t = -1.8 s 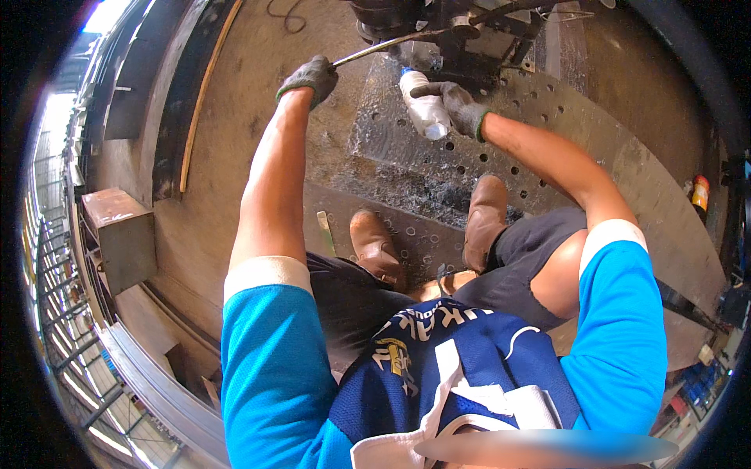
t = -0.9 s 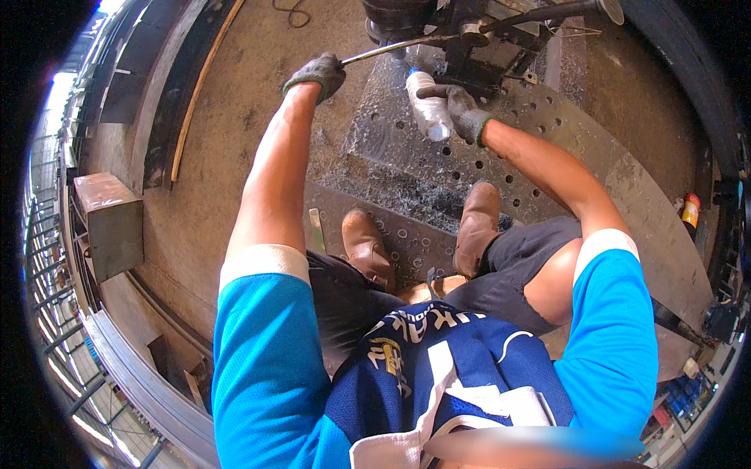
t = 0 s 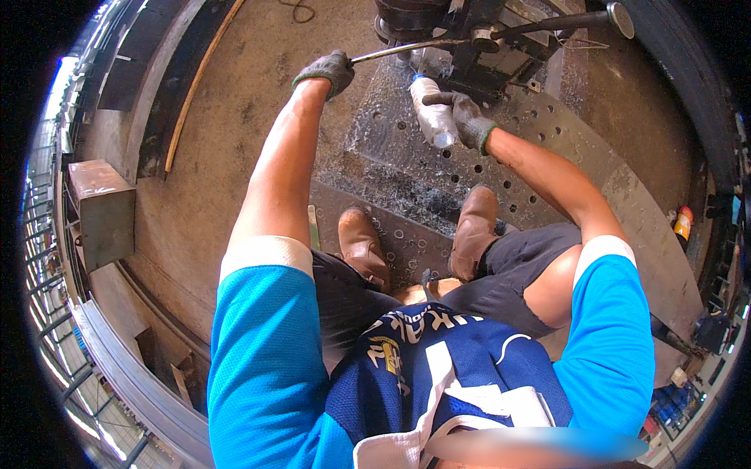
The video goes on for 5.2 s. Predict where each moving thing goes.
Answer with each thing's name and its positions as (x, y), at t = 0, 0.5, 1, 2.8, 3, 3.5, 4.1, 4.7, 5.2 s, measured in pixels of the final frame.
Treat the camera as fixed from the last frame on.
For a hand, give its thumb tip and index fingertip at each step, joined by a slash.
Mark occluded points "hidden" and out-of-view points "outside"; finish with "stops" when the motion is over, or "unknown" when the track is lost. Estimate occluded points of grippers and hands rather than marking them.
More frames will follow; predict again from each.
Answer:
left hand: (350, 69)/(341, 65) (351, 70)/(342, 66) (353, 72)/(344, 68) (359, 79)/(350, 76) (361, 80)/(352, 77) stops
right hand: (427, 100)/(423, 101) (426, 99)/(423, 101) (424, 99)/(419, 101) (426, 105)/(421, 107) (426, 107)/(420, 108) (428, 103)/(423, 104) (438, 104)/(418, 108) stops

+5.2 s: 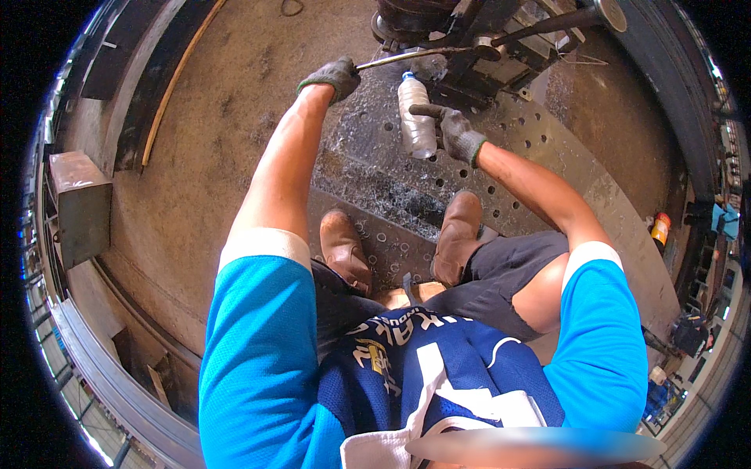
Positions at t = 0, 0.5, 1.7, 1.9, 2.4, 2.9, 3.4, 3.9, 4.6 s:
spoked metal drill feed handle: (475, 50) (474, 51) (464, 50) (463, 50) (465, 50) (463, 49) (454, 44) stops
left hand: (354, 76)/(347, 74) (357, 79)/(347, 75) (357, 83)/(347, 76) (359, 82)/(348, 76) (360, 85)/(350, 78) (361, 85)/(350, 79) stops
right hand: (431, 109)/(410, 111) (420, 108)/(417, 111) (419, 110)/(409, 109) (413, 112)/(413, 119) (416, 111)/(417, 116) (412, 112)/(411, 117) (414, 110)/(411, 113) (419, 104)/(416, 108) (411, 110)/(405, 112)

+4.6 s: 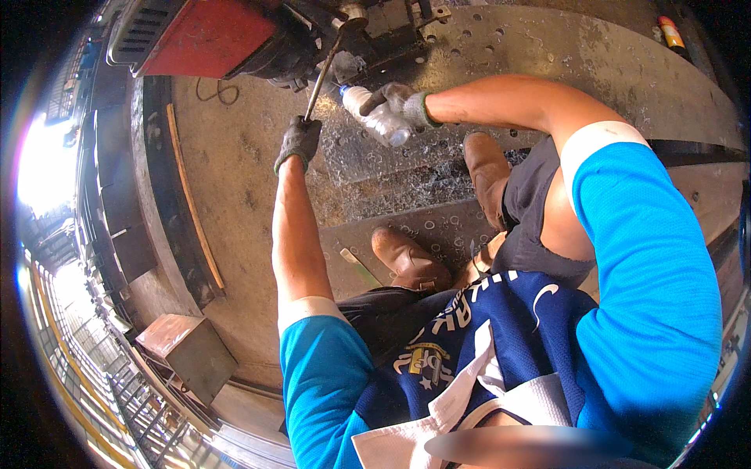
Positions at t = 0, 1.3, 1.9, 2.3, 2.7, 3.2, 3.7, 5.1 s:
spoked metal drill feed handle: (350, 27) (353, 26) (363, 22) (376, 15) (379, 12) (382, 9) stops
left hand: (319, 123)/(307, 125) (323, 120)/(312, 124) (326, 119)/(315, 119) (329, 117)/(320, 115) (329, 116)/(322, 113) (331, 115)/(324, 112) (334, 114)/(328, 111) (338, 113)/(333, 111)

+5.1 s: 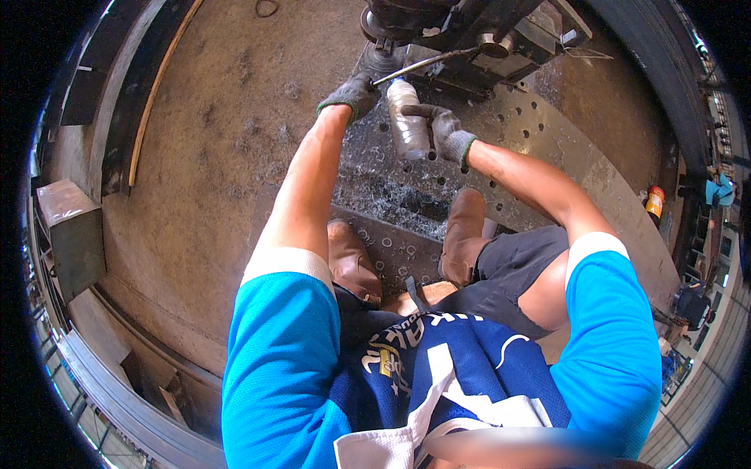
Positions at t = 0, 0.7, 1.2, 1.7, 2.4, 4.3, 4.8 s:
clear plastic bottle with blue cap: (407, 118) (409, 119) (416, 126) (399, 127) (400, 121) (434, 143) (545, 175)
spoked metal drill feed handle: (487, 48) (489, 49) (485, 45) (486, 46) (489, 44) (463, 42) (490, 47)
left hand: (376, 94)/(370, 89) (379, 95)/(373, 89) (376, 91)/(373, 85) (381, 90)/(376, 85) (383, 93)/(379, 86) (309, 35)/(304, 41) (677, 127)/(672, 98)
right hand: (406, 111)/(400, 113) (410, 111)/(403, 114) (426, 122)/(412, 126) (407, 122)/(399, 119) (410, 117)/(399, 113) (445, 164)/(436, 159) (544, 190)/(548, 171)

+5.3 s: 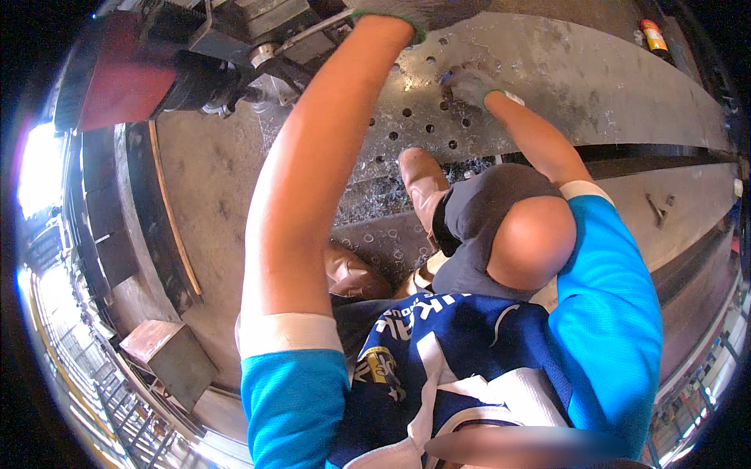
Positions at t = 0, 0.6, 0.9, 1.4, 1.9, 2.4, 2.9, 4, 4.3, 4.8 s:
clear plastic bottle with blue cap: (453, 82) (563, 74) stops
spoked metal drill feed handle: (263, 55) (262, 59) (277, 58) (278, 64) (281, 64) (366, 42) (371, 37) (275, 67) stops
flat green metal strip: (303, 279) (303, 279) (303, 279) (303, 279) (303, 279) (303, 279) (314, 286) (257, 243) (228, 155) (228, 149)
left hand: outside (450, 32)/(450, 26) (445, 43)/(440, 40) (435, 53)/(434, 56) (438, 51)/(434, 50) (417, 121)/(425, 106) (336, 300)/(315, 304) (285, 250)/(284, 250) (264, 139)/(264, 139) (273, 131)/(278, 132)
right hand: (457, 92)/(453, 87) (576, 82)/(575, 62) (574, 80)/(581, 65) outside outside (394, 46)/(393, 45) (396, 58)/(391, 50) (357, 80)/(352, 74) (357, 91)/(353, 86) (358, 85)/(352, 82)

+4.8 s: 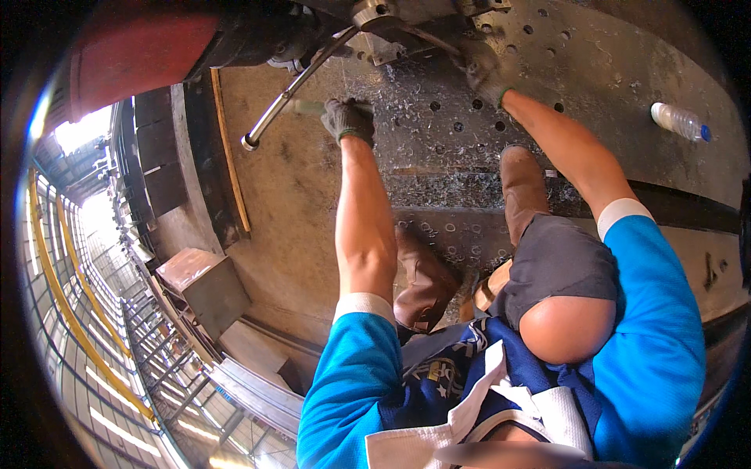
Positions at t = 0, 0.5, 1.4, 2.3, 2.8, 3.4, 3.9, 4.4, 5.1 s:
spoked metal drill feed handle: (374, 16) (376, 16) (378, 17) outside outside (370, 4) (308, 87) (308, 184) (308, 184)
flat green metal strip: (313, 108) (347, 94) (354, 97) (221, 151) (222, 150) (222, 149) (231, 148) (373, 163) (381, 147)
left hand: (365, 91)/(370, 92) (378, 100)/(380, 101) (376, 95)/(376, 101) (214, 158)/(227, 147) (214, 154)/(226, 147) (215, 151)/(228, 144) (219, 145)/(227, 142) (391, 168)/(382, 164) (422, 145)/(418, 144)
right hand: (463, 56)/(456, 51) (461, 60)/(457, 59) (459, 56)/(457, 55) (503, 2)/outside outside outside (488, 42)/(484, 34) (483, 25)/(480, 22) (505, 44)/(512, 41)

